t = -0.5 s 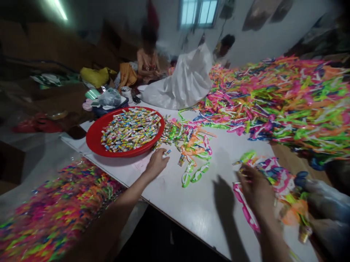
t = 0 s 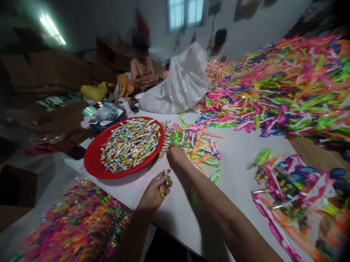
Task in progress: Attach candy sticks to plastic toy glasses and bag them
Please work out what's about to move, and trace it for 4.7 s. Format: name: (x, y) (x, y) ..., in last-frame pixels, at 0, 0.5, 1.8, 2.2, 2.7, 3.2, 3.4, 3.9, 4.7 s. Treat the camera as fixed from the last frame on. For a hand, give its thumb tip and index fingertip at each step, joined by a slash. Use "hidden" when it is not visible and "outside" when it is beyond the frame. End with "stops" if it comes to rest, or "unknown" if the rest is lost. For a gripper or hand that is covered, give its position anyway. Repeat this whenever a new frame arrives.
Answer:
bunch of wrapped candy sticks: (164, 184) (164, 187) (170, 200) (180, 193) (183, 206) (199, 224) (207, 236) (220, 237) (200, 224)
orange plastic toy glasses: hidden hidden (198, 157) (199, 154) (226, 195) (230, 205) (238, 210) (274, 213) (317, 218)
green plastic toy glasses: (215, 176) (215, 176) (215, 176) (215, 176) (215, 176) (215, 176) (215, 176) (215, 176) (230, 195)
left hand: (168, 174)/(170, 171) (168, 174)/(173, 178) (168, 184)/(175, 187) (189, 194)/(187, 190) (195, 203)/(191, 199) (213, 225)/(204, 214) (219, 235)/(211, 219) (227, 236)/(221, 233) (208, 222)/(203, 214)
right hand: (169, 152)/(170, 150) (178, 176)/(176, 176) (178, 183)/(177, 179) (200, 163)/(200, 160) (222, 197)/(223, 200) (214, 209)/(216, 210) (220, 215)/(219, 208) (263, 215)/(266, 218) (217, 208)/(219, 191)

